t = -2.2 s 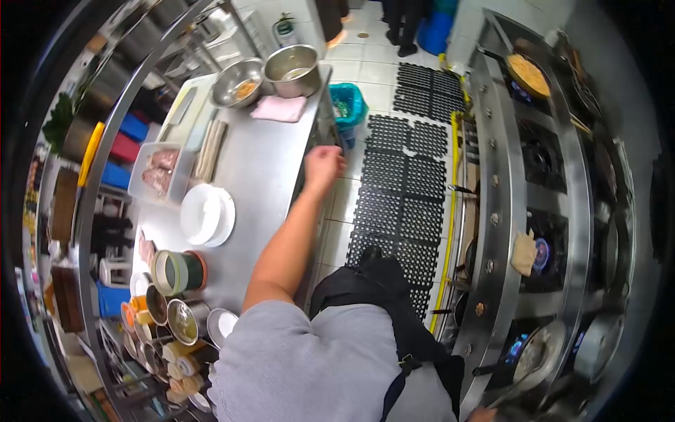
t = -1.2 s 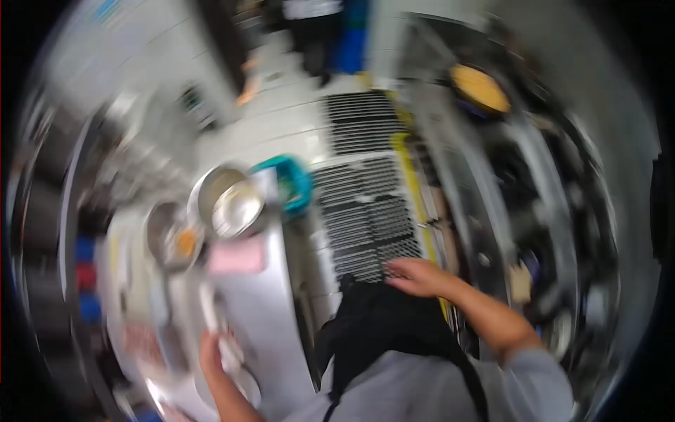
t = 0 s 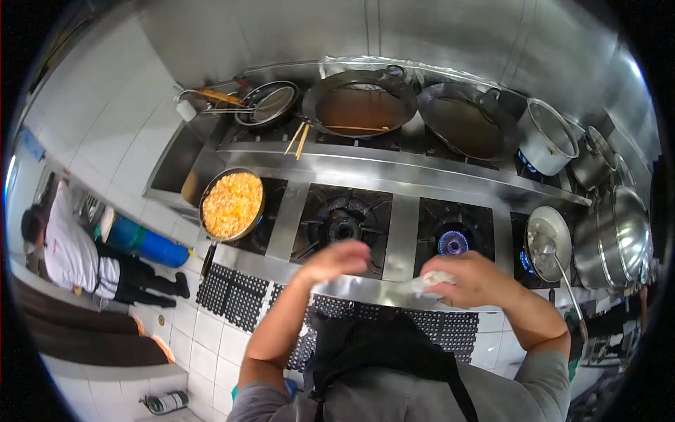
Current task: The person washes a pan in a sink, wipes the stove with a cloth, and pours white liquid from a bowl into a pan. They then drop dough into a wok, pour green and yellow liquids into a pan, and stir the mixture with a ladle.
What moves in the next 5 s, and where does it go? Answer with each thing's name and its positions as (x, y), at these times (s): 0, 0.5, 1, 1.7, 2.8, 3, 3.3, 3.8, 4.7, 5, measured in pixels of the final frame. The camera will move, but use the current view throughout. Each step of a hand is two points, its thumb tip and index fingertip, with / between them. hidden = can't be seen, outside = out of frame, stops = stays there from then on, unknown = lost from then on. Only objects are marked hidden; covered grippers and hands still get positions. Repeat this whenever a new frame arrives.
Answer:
bundle of white dough rolls: (424, 285) (361, 106) (325, 90) (351, 90) (363, 108) stops
left hand: (363, 272)/(370, 255) (280, 225)/(289, 217) (230, 310)/(236, 314) (225, 334)/(234, 339) (258, 314)/(259, 320) (244, 333)/(247, 339) (238, 363)/(240, 368) (168, 347)/(172, 350) (130, 286)/(135, 291) (131, 272)/(135, 277)
right hand: (432, 291)/(428, 276) (380, 82)/(382, 71) (326, 77)/(325, 72) (360, 71)/(364, 73) (366, 275)/(374, 283) (347, 276)/(354, 276) (266, 255)/(266, 246) (145, 163)/(152, 152) (197, 98)/(199, 99) (185, 111)/(188, 111)

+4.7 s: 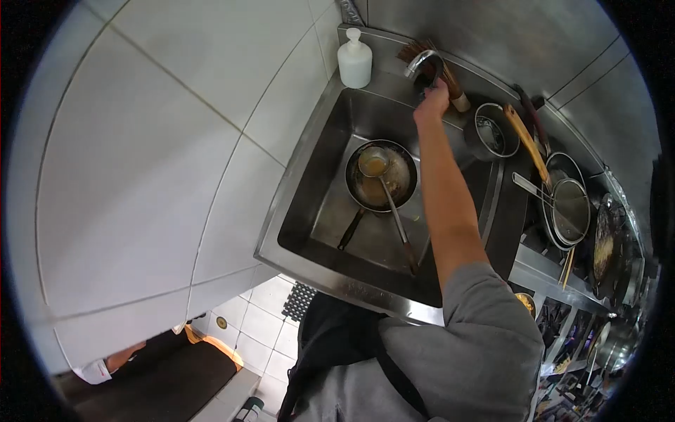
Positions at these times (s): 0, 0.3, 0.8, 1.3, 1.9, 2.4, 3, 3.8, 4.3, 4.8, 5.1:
curved chrome faucet: (424, 69) (426, 70) (426, 70) (426, 70) (426, 67) (425, 68) (424, 68) (433, 83) stops
left hand: (276, 400)/(279, 398) (270, 382)/(273, 381) (277, 389)/(281, 388) (273, 372)/(279, 376) (273, 397)/(279, 400) (273, 407)/(277, 407) (273, 396)/(276, 395) (246, 331)/(249, 329) outside outside (419, 402)/(421, 388)
right hand: (439, 79)/(432, 77) (398, 92)/(400, 90) (404, 127)/(401, 123) (431, 126)/(432, 108) (420, 99)/(419, 82) (418, 104)/(416, 96) (420, 99)/(422, 92) (351, 300)/(359, 280) (363, 420)/(360, 419) outside outside

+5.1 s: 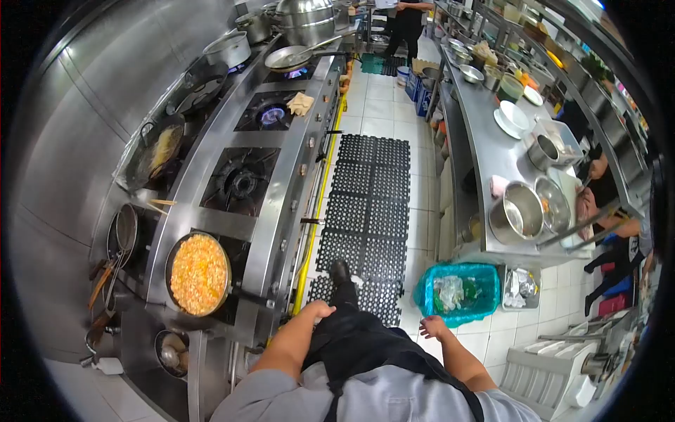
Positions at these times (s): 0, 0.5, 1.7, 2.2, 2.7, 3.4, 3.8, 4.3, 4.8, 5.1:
long steel ladle with wooden handle: (314, 46) (314, 46) (314, 46) (313, 47) (318, 43) (316, 31) (307, 37) (322, 33) (310, 28) (305, 43)
left hand: (337, 308)/(324, 308) (351, 171)/(363, 185) (333, 114)/(332, 122) (311, 140)/(310, 144) (312, 131)/(311, 140) (325, 45)/(332, 47) (325, 44)/(331, 45) (346, 69)/(348, 71) (392, 82)/(390, 84) (415, 70)/(413, 74)
right hand: (422, 321)/(421, 322) (441, 254)/(439, 259) (341, 29)/(338, 28) (334, 38)/(326, 36) (330, 37)/(331, 38) (334, 26)/(335, 27) (328, 28)/(326, 28) (331, 25)/(332, 24) (330, 21)/(327, 22) (323, 34)/(320, 34)

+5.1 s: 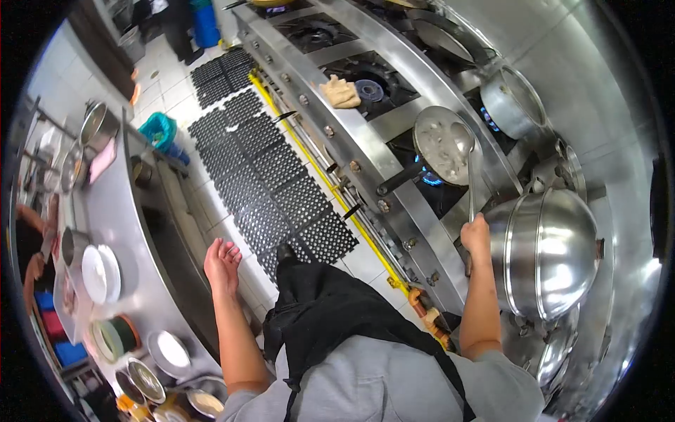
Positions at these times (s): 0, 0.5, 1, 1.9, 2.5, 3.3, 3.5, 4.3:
long steel ladle with wooden handle: (470, 190) (452, 190) (469, 191) (483, 198) (490, 187) (472, 182) (477, 185) (469, 186)
small steel bowl of white liquid: (170, 352) (170, 352) (167, 339) (402, 99) (459, 103) (464, 101) (466, 102) (424, 96)
left hand: (215, 241)/(221, 240) (203, 322)/(211, 317) (186, 352)/(186, 345) (377, 105)/(378, 108) (439, 99)/(441, 103) (446, 96)/(447, 96) (447, 96)/(447, 96) (404, 110)/(405, 114)
right hand: (470, 223)/(475, 220) (459, 202)/(460, 208) (464, 218)/(464, 221) (475, 236)/(479, 233) (481, 228)/(483, 227) (467, 211)/(464, 215) (478, 215)/(475, 217) (468, 216)/(465, 220)

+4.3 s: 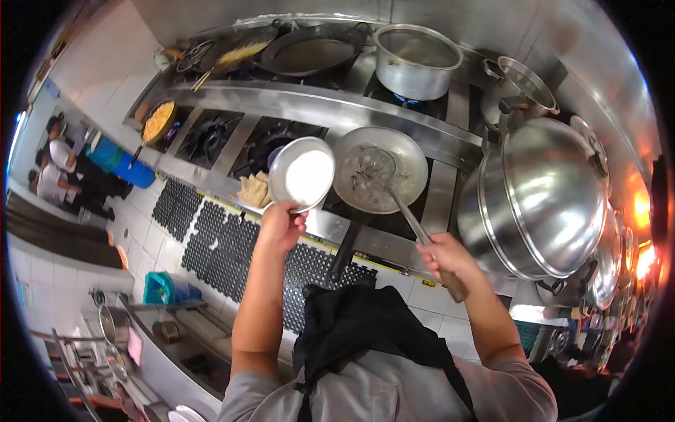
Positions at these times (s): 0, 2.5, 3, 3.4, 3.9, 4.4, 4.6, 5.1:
long steel ladle with wooden handle: (408, 216) (430, 229) (431, 225) (440, 208) (435, 220) (426, 219) stops
small steel bowl of white liquid: (302, 174) outside stops
green plastic pitcher: hidden outside (179, 369) (269, 187) (331, 138) stops
left hand: (295, 203)/(298, 205) outside (164, 391)/(162, 383) (236, 206)/(243, 197) (301, 128)/(303, 130) (311, 124)/(310, 124) stops
right hand: (422, 250)/(423, 252) (439, 250)/(442, 235) (441, 255)/(443, 257) (464, 261)/(462, 259) (459, 279)/(453, 278) (449, 274)/(445, 274) (448, 271)/(442, 271) (448, 269)/(443, 269)

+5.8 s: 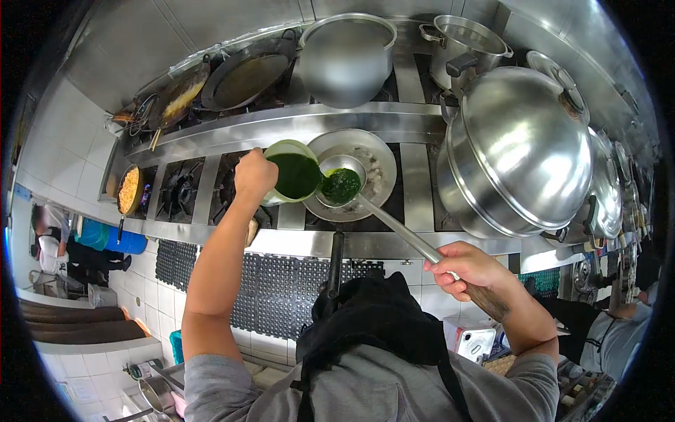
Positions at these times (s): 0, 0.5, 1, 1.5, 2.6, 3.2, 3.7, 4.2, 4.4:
long steel ladle with wooden handle: (397, 226) (397, 227) (400, 217) (388, 220) (401, 196) (392, 172) (390, 200) (385, 248) (396, 225)
green plastic pitcher: (289, 172) (291, 173) (267, 166) (214, 271) outside outside outside outside hidden
left hand: (263, 165)/(261, 160) (265, 164)/(262, 160) (236, 176)/(239, 175) (195, 305)/(194, 296) outside outside outside outside outside
right hand: (436, 270)/(431, 271) (437, 270)/(430, 272) (421, 260)/(421, 260) (413, 235)/(412, 240) (414, 210)/(417, 199) (416, 183)/(420, 178) (400, 240)/(401, 243) (405, 259)/(406, 261) (417, 253)/(424, 257)

